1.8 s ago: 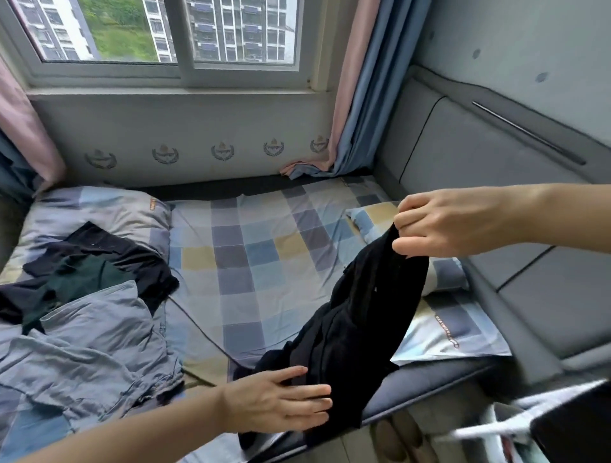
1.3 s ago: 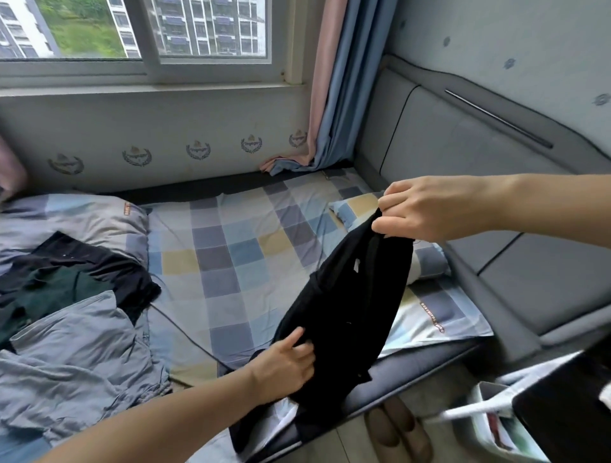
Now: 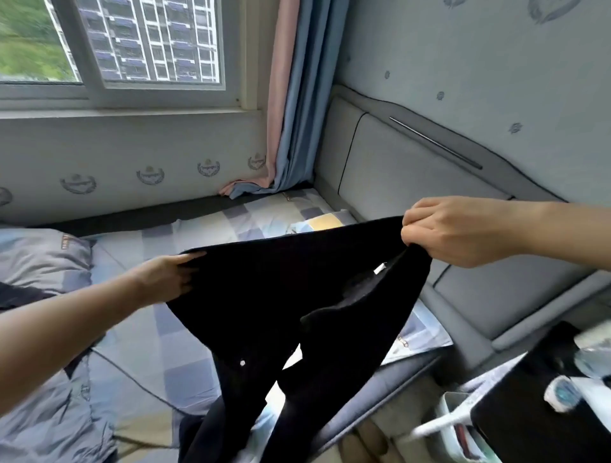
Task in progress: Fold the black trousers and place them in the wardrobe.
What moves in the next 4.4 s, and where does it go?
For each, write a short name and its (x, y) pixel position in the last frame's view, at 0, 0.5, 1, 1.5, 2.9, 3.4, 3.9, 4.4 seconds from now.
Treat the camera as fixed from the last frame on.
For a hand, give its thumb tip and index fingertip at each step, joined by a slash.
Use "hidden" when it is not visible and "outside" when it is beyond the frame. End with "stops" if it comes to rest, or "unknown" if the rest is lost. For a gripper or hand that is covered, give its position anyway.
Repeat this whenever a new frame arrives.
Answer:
black trousers: (301, 325) (270, 261) (255, 263) (203, 308) (184, 332) (185, 337) (195, 330) (196, 325)
left hand: (160, 283)/(154, 311) (152, 206)/(115, 179) outside outside (177, 355)/(167, 346) (209, 391)/(204, 389) (241, 433)/(243, 432) (191, 459)/(193, 460)
right hand: (422, 234)/(428, 244) (392, 168)/(406, 171) (436, 55)/(445, 71) (323, 87)/(322, 97) (238, 319)/(241, 313) (240, 380)/(239, 381) (274, 408)/(270, 407) (296, 416)/(296, 421)

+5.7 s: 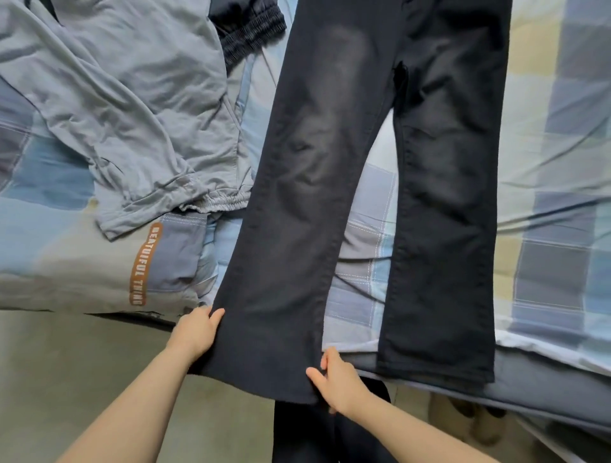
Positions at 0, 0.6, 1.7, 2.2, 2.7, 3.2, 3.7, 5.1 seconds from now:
black trousers: (368, 124) (395, 106) (356, 112) (345, 103) (324, 109) (322, 113) (327, 121) (332, 133)
left hand: (219, 312)/(216, 323) (319, 219)/(326, 190) (335, 77)/(328, 75) (318, 81)/(310, 82) (272, 105)/(270, 107) (281, 66)/(283, 87) (292, 73)/(287, 87) (292, 136)/(285, 140)
right hand: (307, 367)/(323, 371) (436, 199)/(438, 204) (366, 61)/(362, 73) (372, 8)/outside (309, 12)/outside (389, 53)/(382, 71) (422, 72)/(418, 82) (384, 120)/(377, 136)

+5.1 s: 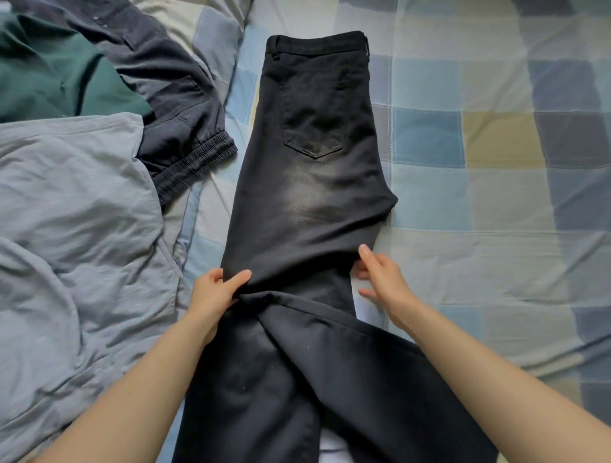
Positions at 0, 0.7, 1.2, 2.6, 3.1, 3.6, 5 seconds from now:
black trousers: (301, 258) (287, 307) (277, 320) (267, 355) (312, 421) outside (314, 326)
left hand: (249, 272)/(243, 275) outside outside outside outside outside outside
right hand: (360, 246)/(356, 262) outside outside/(343, 433) outside outside outside outside

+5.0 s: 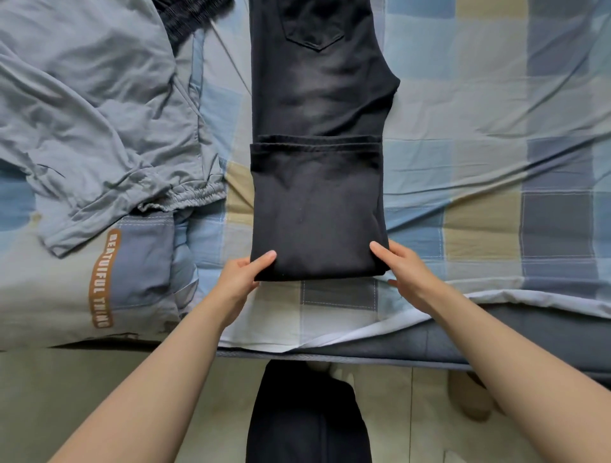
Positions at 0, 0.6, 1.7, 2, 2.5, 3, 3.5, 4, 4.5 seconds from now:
black trousers: (320, 134) (322, 165) (350, 202) (327, 152) (324, 148) (327, 156) (329, 222) stops
left hand: (277, 255)/(279, 260) (271, 291)/(260, 307) (278, 252)/(279, 260) (241, 138)/(249, 155) (292, 216)/(286, 210) (302, 256)/(303, 250) (291, 337)/(281, 331) (382, 236)/(369, 202) (371, 297)/(364, 282)
right hand: (369, 245)/(364, 245) (383, 285)/(380, 303) (446, 233)/(452, 250) (428, 111)/(419, 119) (373, 198)/(367, 197) (392, 226)/(381, 224) (389, 304)/(400, 329) (409, 244)/(413, 250) (376, 244)/(392, 244)

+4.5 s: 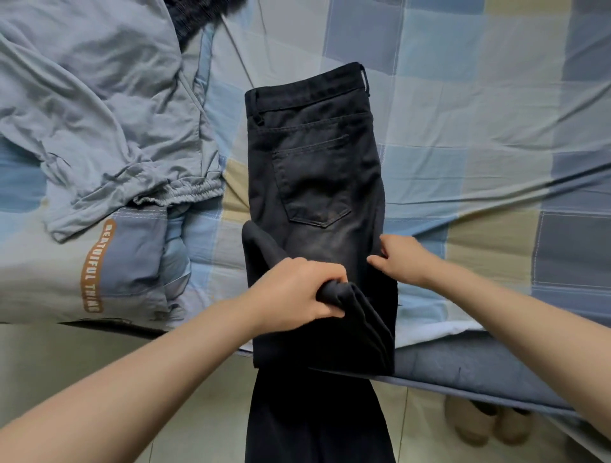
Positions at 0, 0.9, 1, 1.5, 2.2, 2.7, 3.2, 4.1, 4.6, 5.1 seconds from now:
black trousers: (320, 229) (318, 221) (317, 221) (315, 219) (310, 154) (316, 180) (321, 206) hidden hidden hidden
left hand: (344, 314)/(339, 297) (297, 222)/(276, 225) (293, 218)/(275, 222) (258, 254)/(292, 258) (263, 193)/(272, 199) (270, 226)/(272, 232) (279, 214)/(264, 213) unknown
right hand: (369, 256)/(385, 256) (369, 235)/(370, 253) (367, 233)/(379, 249) (374, 240)/(340, 245) (376, 186)/(368, 202) (397, 202)/(398, 219) (374, 190)/(389, 185) unknown

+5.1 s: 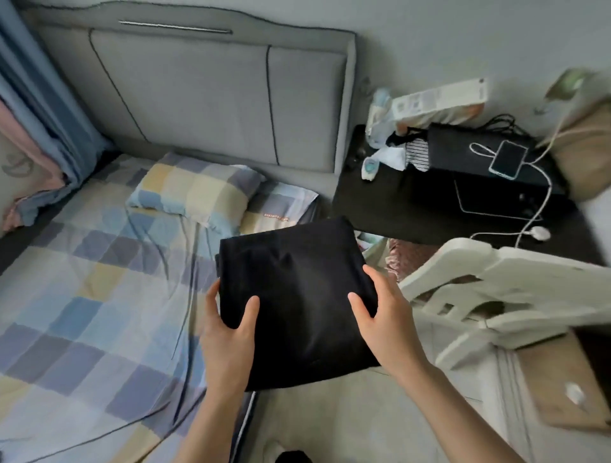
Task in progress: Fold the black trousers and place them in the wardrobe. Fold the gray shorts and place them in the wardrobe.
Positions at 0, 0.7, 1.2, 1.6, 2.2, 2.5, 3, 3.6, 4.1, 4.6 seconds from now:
black trousers: (298, 304) outside outside outside outside outside outside outside outside hidden
left hand: (254, 296)/(226, 276) outside/(606, 293) outside outside outside outside outside outside outside (457, 423)/(464, 407)
right hand: (351, 293)/(364, 265) outside outside outside outside outside outside outside outside (544, 394)/(523, 370)

